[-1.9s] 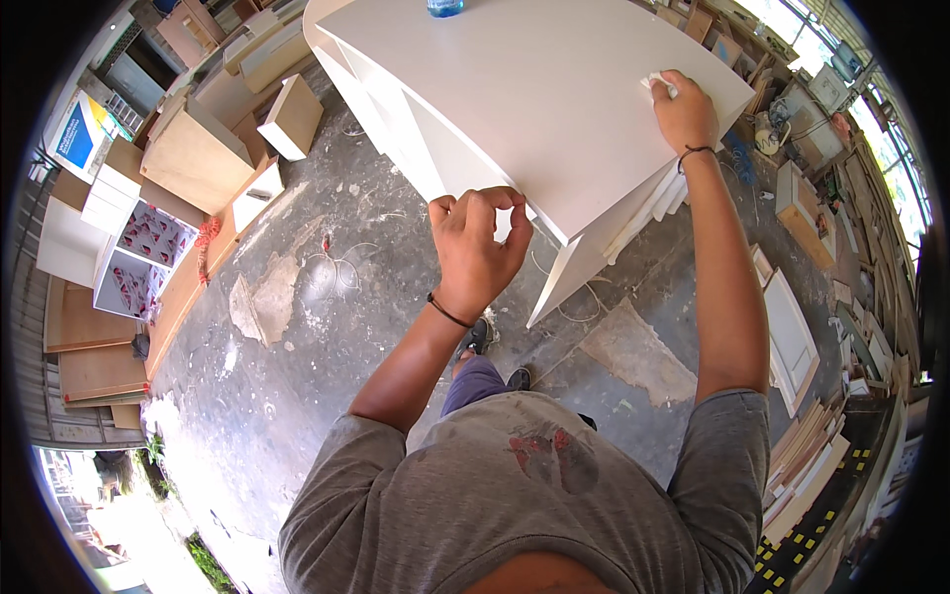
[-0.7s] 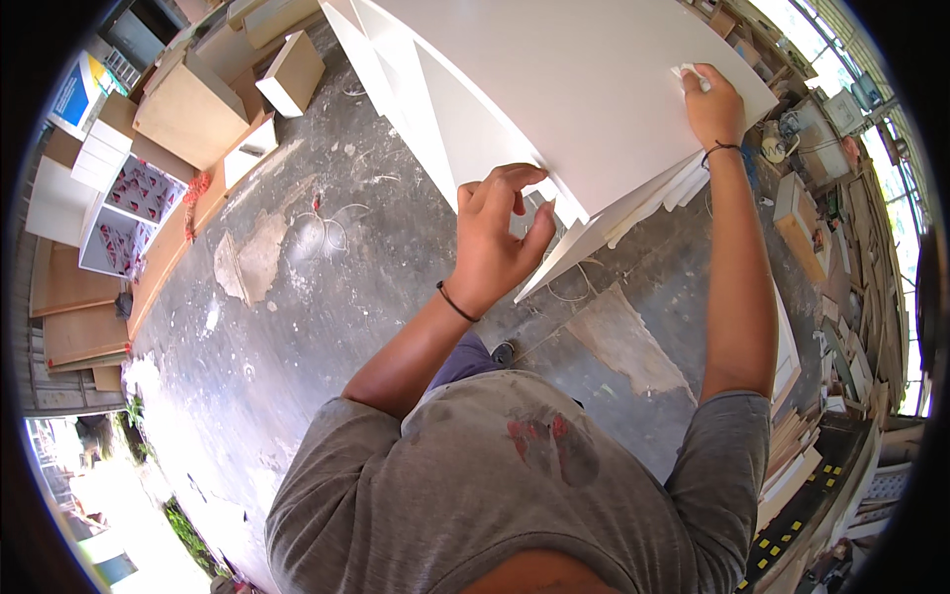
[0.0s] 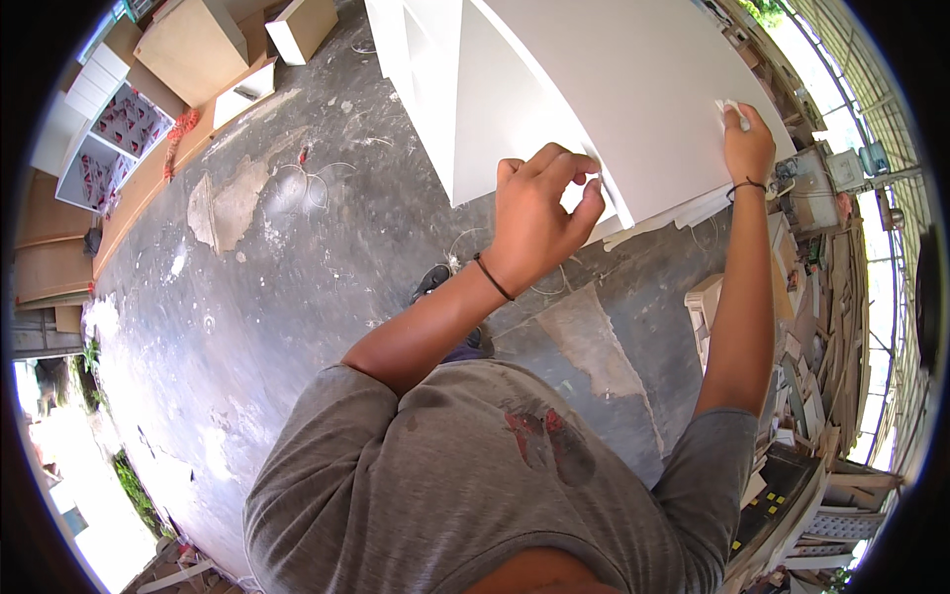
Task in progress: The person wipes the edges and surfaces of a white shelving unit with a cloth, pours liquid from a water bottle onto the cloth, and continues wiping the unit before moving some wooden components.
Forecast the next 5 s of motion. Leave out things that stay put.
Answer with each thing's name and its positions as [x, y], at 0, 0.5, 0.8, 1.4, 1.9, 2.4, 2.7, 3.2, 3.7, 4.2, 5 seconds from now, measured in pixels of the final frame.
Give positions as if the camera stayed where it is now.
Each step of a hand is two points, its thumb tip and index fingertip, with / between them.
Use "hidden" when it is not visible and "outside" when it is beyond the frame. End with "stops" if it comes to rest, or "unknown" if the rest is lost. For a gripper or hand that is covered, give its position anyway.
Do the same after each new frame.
small scrap of clear plastic film: [592, 177] [601, 185] [603, 191] [574, 199] [601, 196] [594, 228] [611, 218] [620, 221] [614, 221] stops
left hand: [590, 188]/[591, 176] [598, 203]/[590, 189] [602, 201]/[590, 194] [577, 209]/[557, 207] [599, 207]/[592, 189] [598, 230]/[606, 221] [603, 219]/[622, 198] [599, 223]/[624, 210] [601, 214]/[618, 208] [598, 216]/[614, 209] [585, 208]/[615, 207]

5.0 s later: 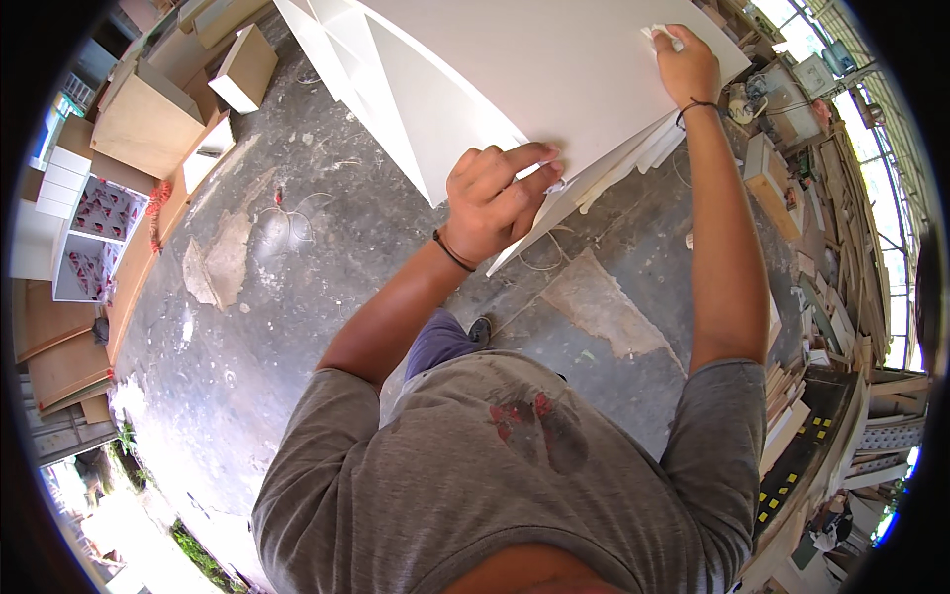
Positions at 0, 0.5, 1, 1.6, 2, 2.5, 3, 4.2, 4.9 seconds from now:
white cloth: [661, 37] [662, 34] [663, 37] [663, 37] [663, 37] [665, 40] [665, 38] [640, 139] [640, 138]
small scrap of clear plastic film: [554, 186] [553, 185] [553, 186] [555, 184] [554, 186] [554, 193] [546, 192] [479, 183] [472, 184]
left hand: [527, 180]/[553, 171] [528, 184]/[547, 171] [534, 184]/[552, 173] [539, 181]/[551, 171] [529, 186]/[551, 172] [537, 190]/[550, 177] [540, 190]/[543, 166] [488, 182]/[470, 179] [476, 192]/[478, 179]

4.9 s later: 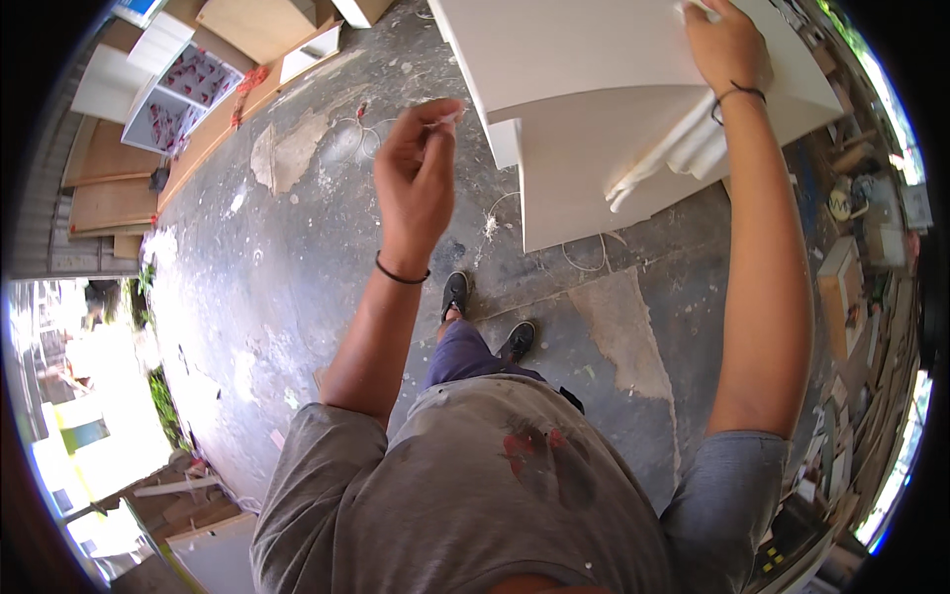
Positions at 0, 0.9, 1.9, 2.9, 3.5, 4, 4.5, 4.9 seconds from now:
white cloth: [686, 141] [719, 25] [734, 32] [744, 37] stops
small scrap of clear plastic film: [448, 117] [510, 121] [524, 113] [521, 111] [527, 117] stops
left hand: [449, 125]/[457, 114] [520, 134]/[513, 115] [519, 129]/[514, 110] [516, 125]/[517, 108] [517, 125]/[520, 116] stops
right hand: [696, 10]/[705, 7] [714, 20]/[731, 16] [729, 25]/[743, 27] [735, 30]/[756, 32] stops

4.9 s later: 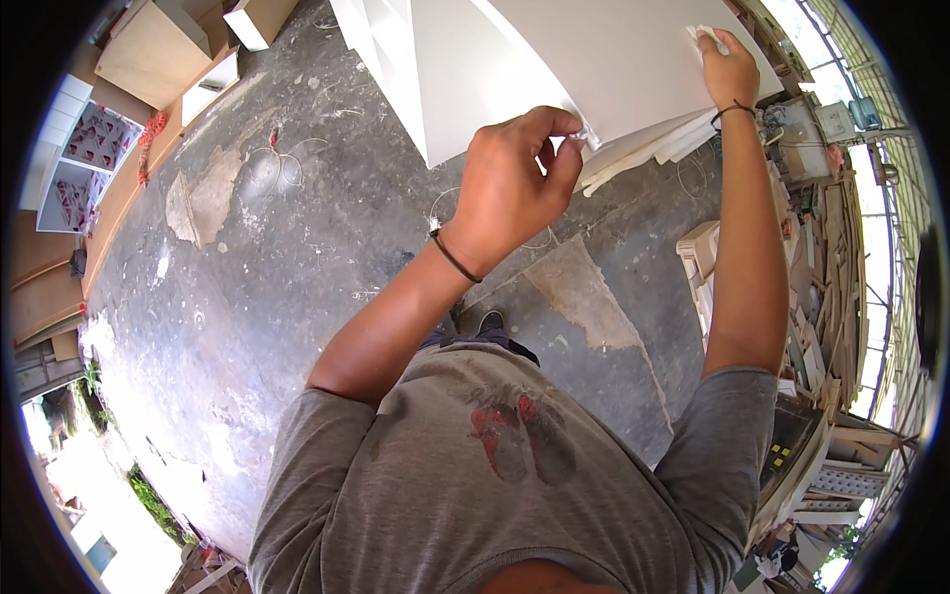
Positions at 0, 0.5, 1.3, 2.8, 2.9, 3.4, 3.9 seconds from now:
small scrap of clear plastic film: [582, 135] [576, 133] [577, 119] stops
left hand: [573, 141]/[570, 132] [567, 138]/[566, 128] [568, 131]/[569, 118] stops

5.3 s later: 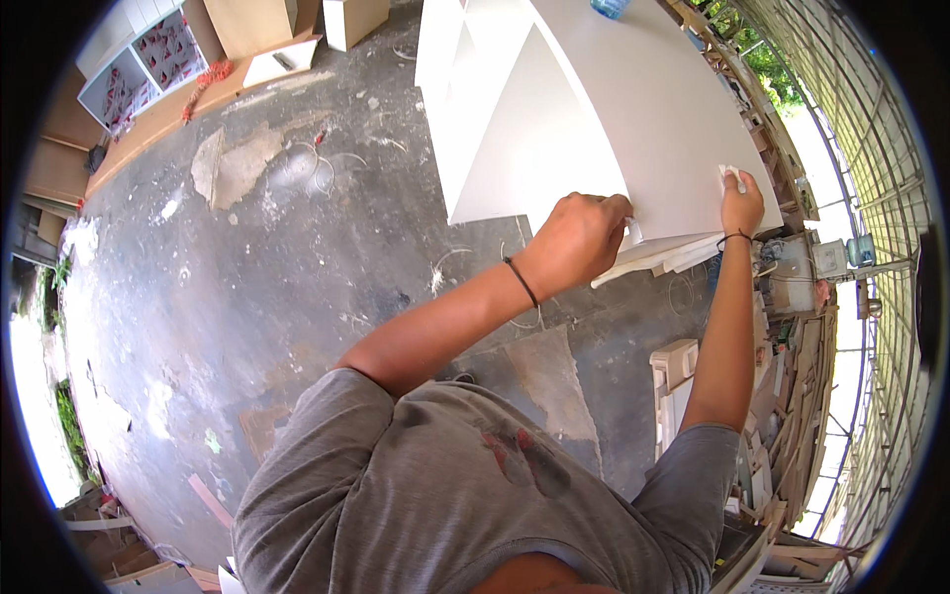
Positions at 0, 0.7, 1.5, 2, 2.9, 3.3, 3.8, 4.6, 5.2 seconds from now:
small scrap of clear plastic film: [631, 223] [620, 224] [615, 226] [601, 197] [615, 212] [616, 213] [615, 216] [618, 214] [593, 192]
left hand: [618, 224]/[622, 218] [612, 220]/[614, 216] [604, 220]/[609, 216] [587, 196]/[594, 190] [605, 219]/[610, 206] [603, 215]/[610, 208] [602, 209]/[605, 208] [607, 218]/[610, 203] [587, 199]/[590, 191]

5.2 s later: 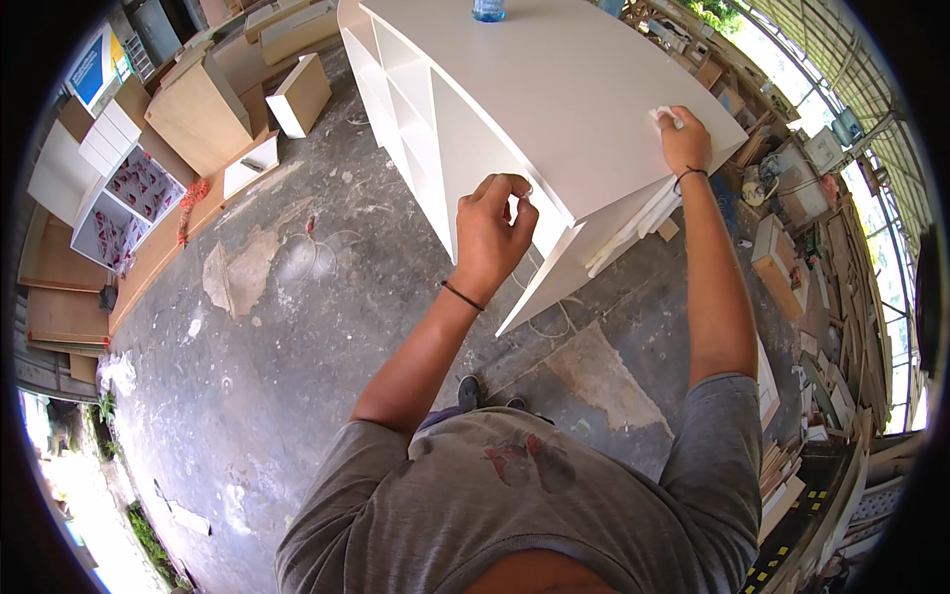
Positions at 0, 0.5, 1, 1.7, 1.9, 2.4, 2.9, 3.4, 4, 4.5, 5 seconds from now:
small scrap of clear plastic film: [528, 195] [556, 209] [559, 209] [558, 201] [563, 210] [560, 201] [554, 194] [571, 211] [565, 206] stops
left hand: [526, 203]/[524, 195] [549, 213]/[552, 201] [547, 214]/[550, 201] [548, 208]/[548, 199] [550, 210]/[553, 206] [548, 205]/[551, 200] [546, 202]/[548, 191] [560, 215]/[551, 191] [556, 210]/[554, 192] [553, 208]/[553, 192] [547, 213]/[554, 200]

